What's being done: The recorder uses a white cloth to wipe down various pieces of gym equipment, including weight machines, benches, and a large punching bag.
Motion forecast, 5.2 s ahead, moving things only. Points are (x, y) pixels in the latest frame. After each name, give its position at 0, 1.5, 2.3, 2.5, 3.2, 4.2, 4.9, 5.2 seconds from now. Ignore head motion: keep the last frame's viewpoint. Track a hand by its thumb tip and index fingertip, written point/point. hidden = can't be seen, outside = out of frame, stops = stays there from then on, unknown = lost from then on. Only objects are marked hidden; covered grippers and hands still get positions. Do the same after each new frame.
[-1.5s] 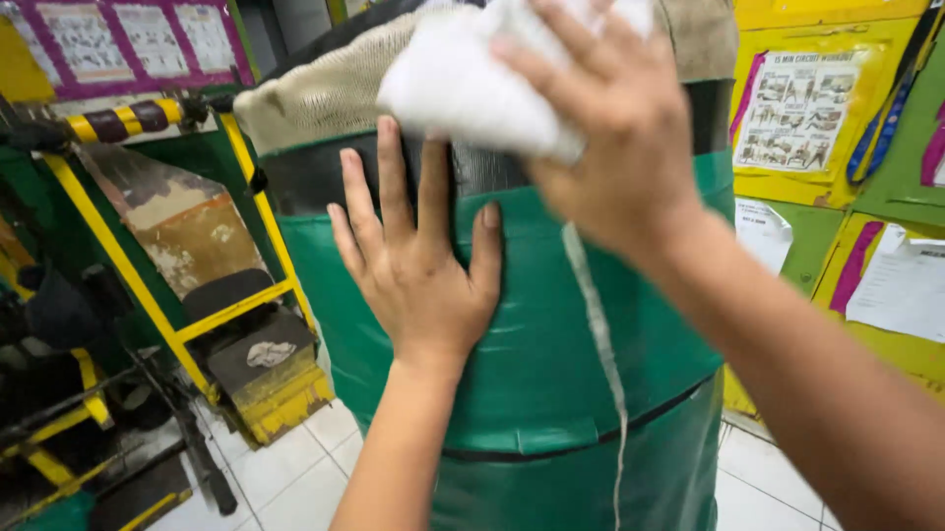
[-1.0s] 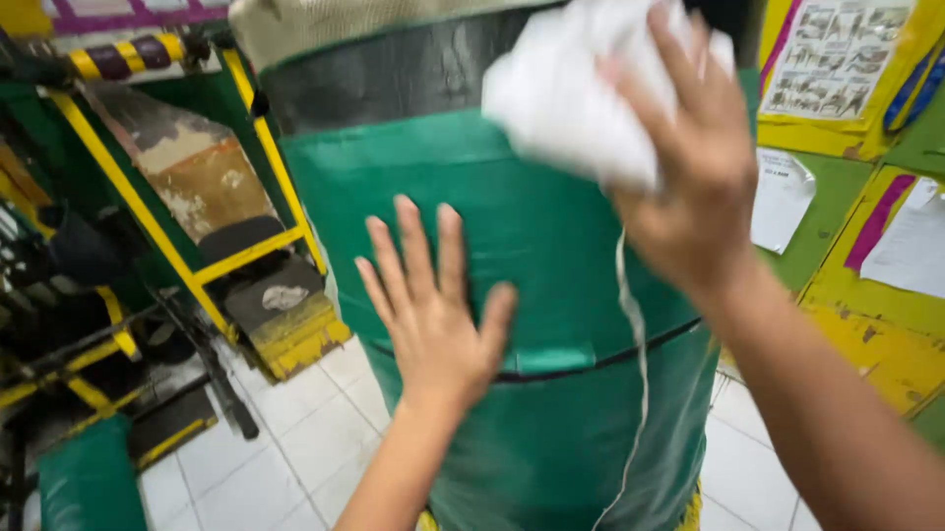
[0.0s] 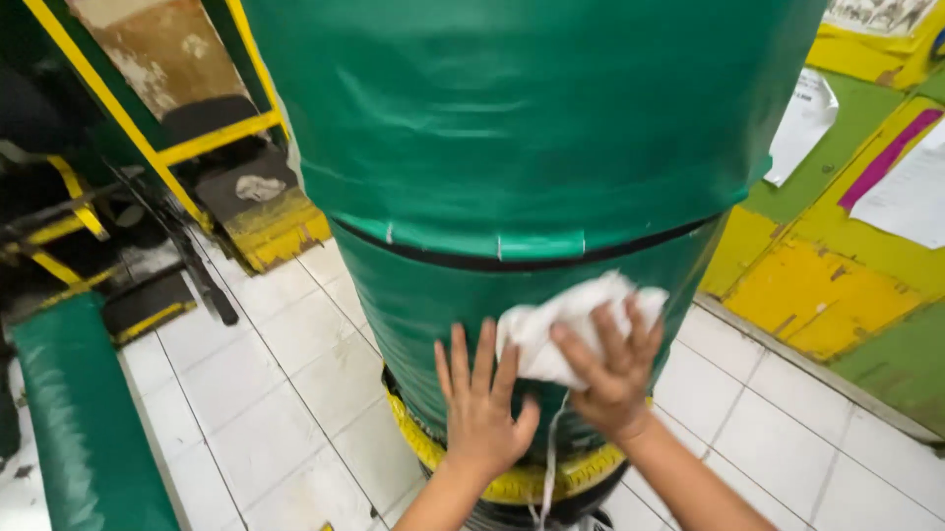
white cloth: (576, 327) outside outside outside (814, 425) (664, 233) outside (734, 1)
left hand: (526, 393)/(509, 345) outside outside (444, 509)/(462, 497) (571, 474)/(564, 419) (600, 320)/(586, 284) (491, 134)/(458, 60) (497, 134)/(468, 63)
right hand: (579, 357)/(556, 330) outside outside outside (775, 473)/(802, 458) (626, 299)/(628, 246) outside (686, 14)/outside

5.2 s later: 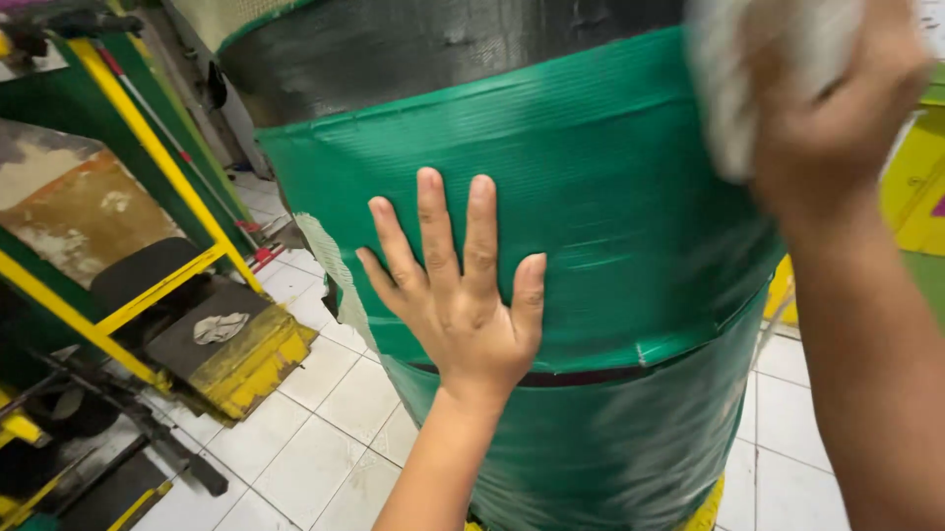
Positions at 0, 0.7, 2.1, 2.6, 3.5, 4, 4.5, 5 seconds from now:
white cloth: (768, 66) (720, 94) (763, 18) outside outside outside (684, 171) (697, 211)
left hand: (535, 252)/(484, 185) (534, 263)/(475, 193) (812, 118)/(785, 85) (805, 41)/(780, 17) (809, 47)/(777, 22) (810, 45)/(784, 21) (786, 144)/(760, 125) (801, 285)/(775, 268)
right hand: (718, 87)/(759, 25) (642, 140)/(740, 47) (758, 71)/(754, 36) (709, 44)/(705, 18) (705, 12)/outside (712, 20)/outside (735, 221)/(717, 215) unknown

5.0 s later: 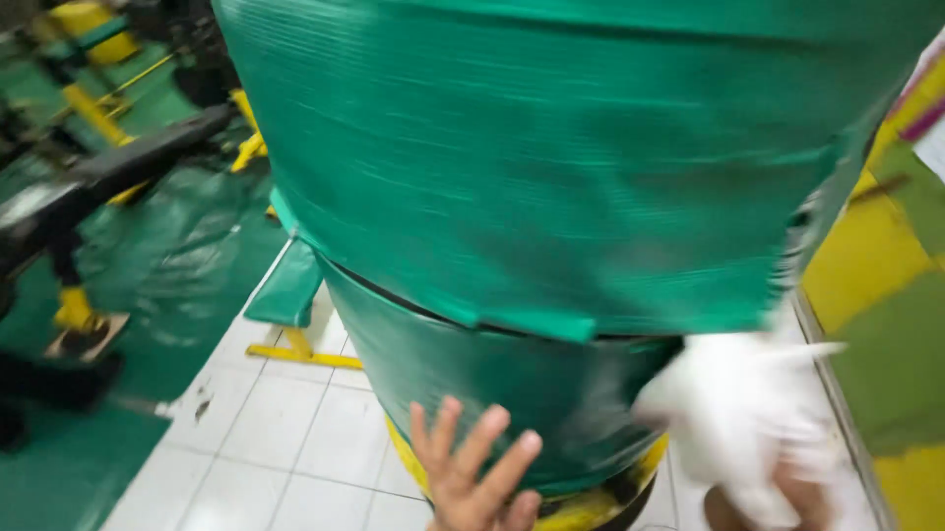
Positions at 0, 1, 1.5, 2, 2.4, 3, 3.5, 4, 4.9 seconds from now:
white cloth: (653, 341) (503, 408) (343, 270) (300, 310) (330, 328) (365, 274) (484, 500) (530, 442) (417, 411)
left hand: (539, 485)/(539, 433) (444, 430)/(443, 373) (286, 291)/(262, 259) (284, 324)/(269, 281) (287, 309)/(287, 295) (290, 282)/(293, 268) (409, 502)/(428, 497) (452, 481)/(457, 443) (348, 391)/(339, 349)

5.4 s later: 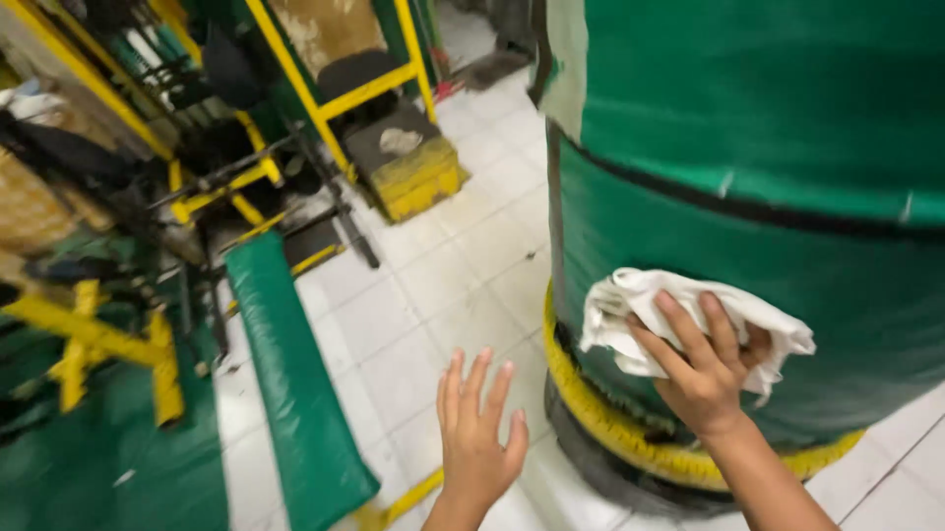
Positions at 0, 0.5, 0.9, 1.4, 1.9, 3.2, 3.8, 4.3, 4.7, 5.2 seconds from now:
white cloth: (687, 324) (694, 334) (739, 292) (698, 145) (644, 80) outside (719, 130) (831, 170) (928, 190) outside
left hand: (518, 409)/(510, 361) (652, 334)/(672, 295) (629, 243)/(656, 183) (612, 95)/(629, 26) (554, 141)/(564, 98) (606, 53)/outside (627, 145)/(655, 107) (793, 202)/(854, 175) (932, 210)/outside unknown
right hand: (669, 332)/(636, 315) (634, 368)/(631, 343) (677, 305)/(712, 322) (619, 158)/(630, 154) (581, 118)/(596, 82) outside (643, 159)/(661, 155) (799, 232)/(803, 196) (887, 256)/(907, 217) outside

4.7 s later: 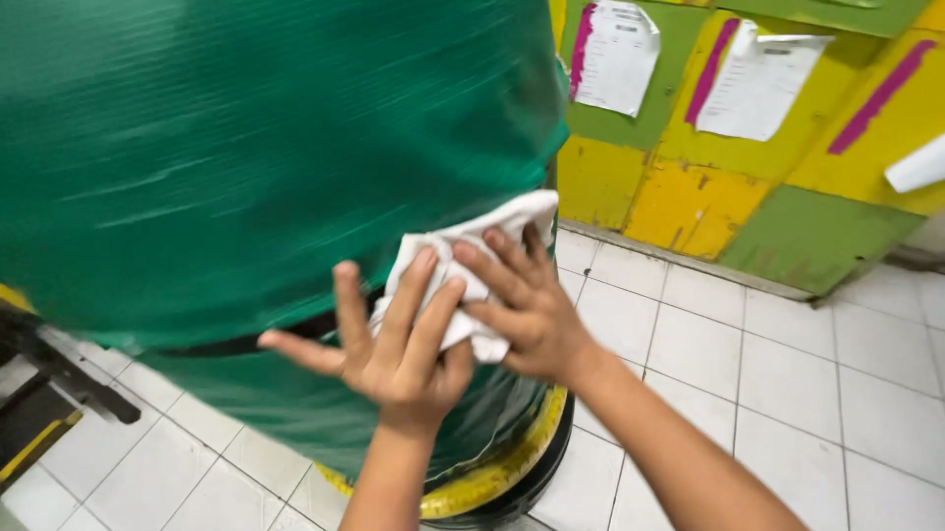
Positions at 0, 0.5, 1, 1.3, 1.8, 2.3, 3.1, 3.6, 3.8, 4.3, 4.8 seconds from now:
white cloth: (465, 273) (511, 278) (505, 177) (497, 167) (440, 116) outside outside outside outside outside outside
right hand: (462, 338)/(458, 303) (531, 290)/(525, 296) (518, 169)/(507, 176) (502, 174)/(494, 176) (446, 140)/(435, 105) (402, 30)/(394, 1) outside outside (386, 4)/outside outside outside

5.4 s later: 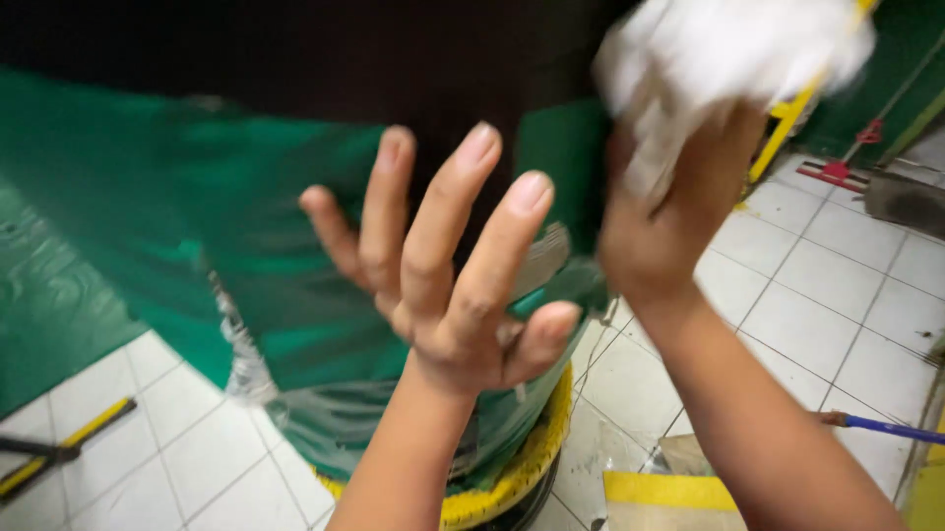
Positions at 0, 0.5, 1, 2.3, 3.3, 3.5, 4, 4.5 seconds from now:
white cloth: (723, 66) (517, 385) (483, 415) (292, 453) (311, 466) (325, 474) (274, 425) outside
left hand: (561, 296)/(535, 182) (481, 447)/(485, 410) (360, 520)/(344, 475) (216, 509)/(127, 481) (306, 473)/(302, 449) (320, 493)/(318, 464) (283, 444)/(284, 415) outside
right hand: (633, 143)/(686, 81) (475, 451)/(468, 419) (457, 466)/(443, 442) (297, 502)/(281, 477) (332, 467)/(304, 470) (350, 494)/(318, 481) (275, 465)/(255, 445) outside

